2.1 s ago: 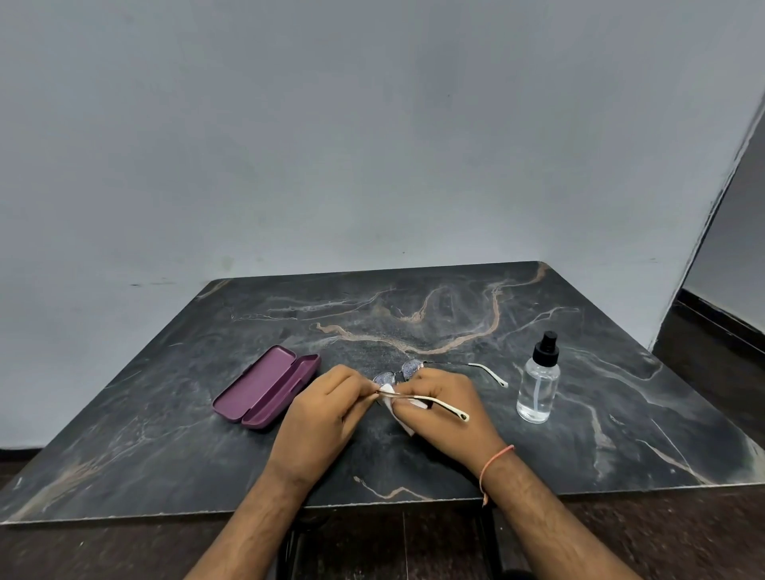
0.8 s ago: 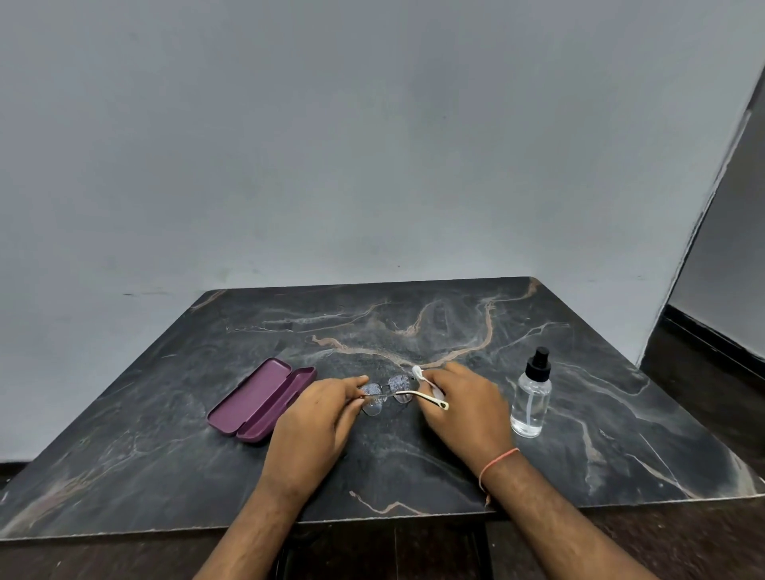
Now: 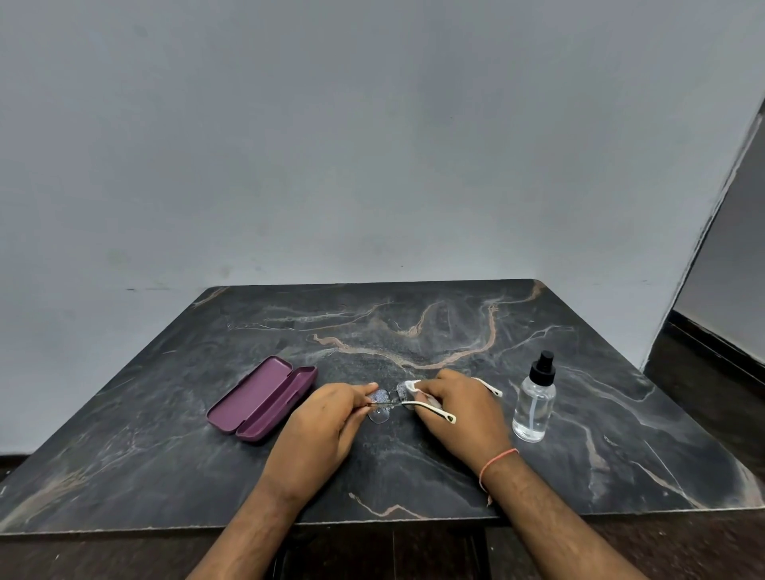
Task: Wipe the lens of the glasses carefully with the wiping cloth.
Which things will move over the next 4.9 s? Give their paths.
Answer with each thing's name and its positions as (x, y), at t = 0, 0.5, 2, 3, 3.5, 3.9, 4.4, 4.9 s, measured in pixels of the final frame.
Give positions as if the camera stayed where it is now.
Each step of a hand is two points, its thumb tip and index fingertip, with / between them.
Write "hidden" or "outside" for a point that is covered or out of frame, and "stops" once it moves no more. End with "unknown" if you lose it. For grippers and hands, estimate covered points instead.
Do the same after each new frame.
right hand: (416, 390)/(421, 402) (410, 391)/(405, 391) (413, 395)/(413, 402) (410, 388)/(412, 389) (409, 386)/(416, 398) (414, 387)/(419, 397) (416, 384)/(428, 401) (409, 389)/(413, 399)

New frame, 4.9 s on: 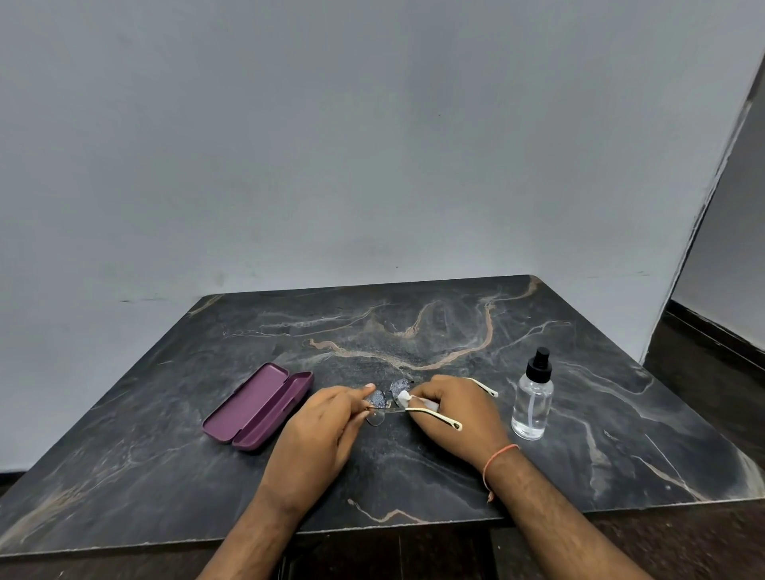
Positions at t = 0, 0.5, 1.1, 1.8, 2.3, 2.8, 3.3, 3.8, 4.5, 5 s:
metal-framed eyeglasses: (388, 398) (388, 398) (387, 398) (386, 398) (368, 380) (384, 363) (390, 351) (380, 333) (387, 384) (379, 374)
white wiping cloth: (411, 399) (407, 397) (409, 392) (404, 393) (429, 397) (436, 428) (436, 428) (436, 428) (436, 428) (432, 413)
left hand: (365, 414)/(364, 413) (366, 416)/(364, 413) (366, 414)/(366, 407) (361, 405)/(360, 408) (340, 389)/(339, 389) (331, 381)/(335, 386) (354, 382)/(364, 381) (293, 389)/(282, 374) (356, 401)/(362, 404) (344, 392)/(352, 402)
right hand: (406, 392)/(411, 401) (405, 392)/(404, 394) (410, 388)/(417, 407) (403, 389)/(397, 385) (437, 398)/(442, 405) (405, 399)/(415, 372) (395, 350)/(389, 347) (387, 331)/(387, 327) (393, 369)/(402, 376) (420, 408)/(428, 390)

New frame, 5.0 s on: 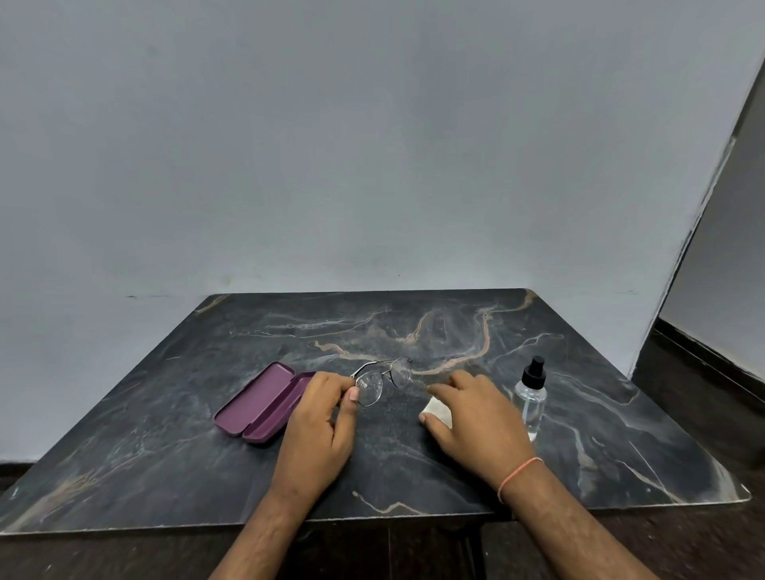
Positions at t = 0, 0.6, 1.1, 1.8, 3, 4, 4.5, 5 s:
metal-framed eyeglasses: (386, 374) (374, 381) (368, 379) (368, 370) (372, 374) (371, 374) (370, 377) (377, 375)
white wiping cloth: (436, 411) (394, 384) (382, 378) (378, 376) (363, 392) (381, 380) (386, 384) (417, 362)
right hand: (421, 409)/(428, 392) (383, 386)/(381, 377) (380, 389)/(376, 365) (378, 395)/(371, 369) (365, 407)/(354, 389) (379, 395)/(374, 372) (381, 392)/(378, 376) (418, 372)/(416, 356)

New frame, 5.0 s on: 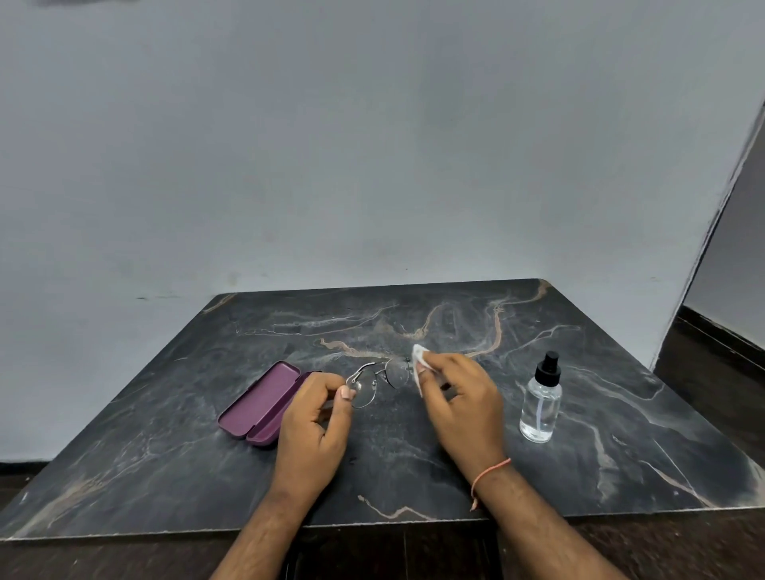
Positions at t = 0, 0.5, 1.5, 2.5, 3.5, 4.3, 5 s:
white wiping cloth: (420, 362) (401, 370) (398, 389) (411, 379) (403, 369) (406, 381) (404, 374)
right hand: (425, 370)/(422, 354) (406, 381)/(399, 366) (405, 396)/(396, 386) (413, 388)/(405, 376) (408, 383)/(399, 365) (413, 389)/(402, 378) (413, 386)/(402, 371)

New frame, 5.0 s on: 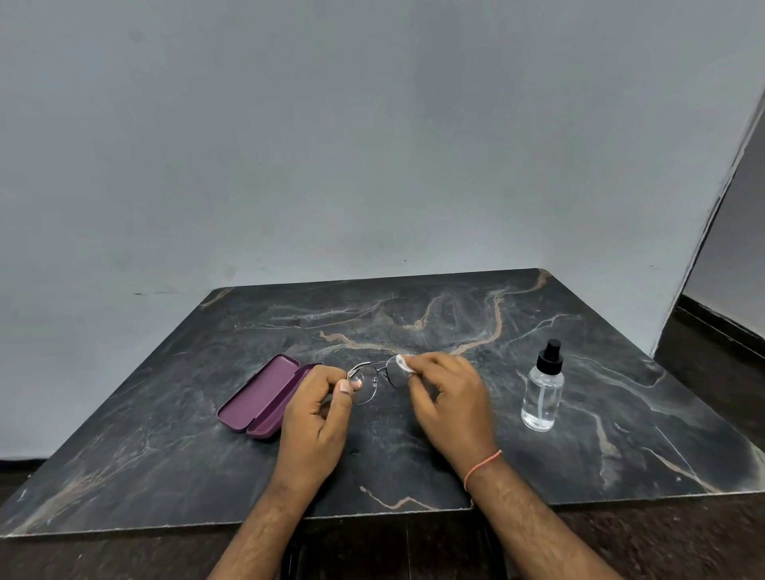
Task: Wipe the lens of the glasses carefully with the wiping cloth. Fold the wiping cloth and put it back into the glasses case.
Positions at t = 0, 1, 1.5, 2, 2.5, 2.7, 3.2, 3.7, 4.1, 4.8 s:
metal-framed eyeglasses: (381, 372) (400, 381) (420, 393) (396, 384) stops
white wiping cloth: (404, 365) (437, 368) (449, 408) (448, 410) (390, 396) (389, 395) (390, 396) (383, 401) (379, 406) (365, 401)
left hand: (344, 378)/(355, 387) (360, 387)/(367, 397) (389, 409)/(392, 415) (390, 411)/(386, 379) (391, 415)/(396, 382) (391, 417)/(400, 382) (379, 406)/(394, 400) (340, 379)/(353, 409) (345, 387)/(371, 396) (332, 350)/(347, 391)
right hand: (414, 376)/(403, 362) (437, 372)/(437, 354) (447, 403)/(448, 386) (449, 400)/(448, 390) (398, 406)/(397, 381) (399, 412)/(397, 383) (390, 410)/(397, 381) (422, 402)/(412, 385) (415, 394)/(395, 384) (362, 424)/(360, 422)

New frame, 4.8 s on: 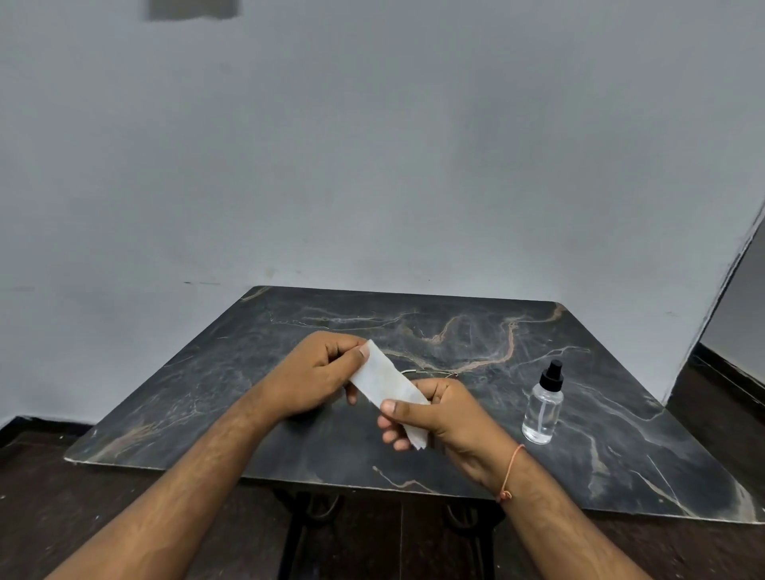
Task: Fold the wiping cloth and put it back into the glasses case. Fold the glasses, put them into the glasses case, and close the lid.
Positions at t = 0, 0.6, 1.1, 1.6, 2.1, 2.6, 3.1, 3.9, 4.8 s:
white wiping cloth: (388, 387) (328, 376) (307, 338) (318, 356) (315, 376) (316, 389) (323, 389) (319, 386) (325, 381)
left hand: (365, 342)/(375, 375) (293, 349)/(319, 370) (268, 313)/(293, 328) (271, 342)/(287, 351) (291, 385)/(283, 391) (295, 398)/(281, 412) (295, 401)/(276, 407) (288, 396)/(278, 378) (290, 379)/(275, 368)
right hand: (383, 406)/(381, 406) (386, 406)/(379, 390) (319, 340)/(306, 355) (321, 337)/(319, 334) (327, 358)/(325, 349) (327, 370)/(328, 358) (342, 374)/(338, 360) (346, 373)/(337, 361) (411, 329)/(404, 325)

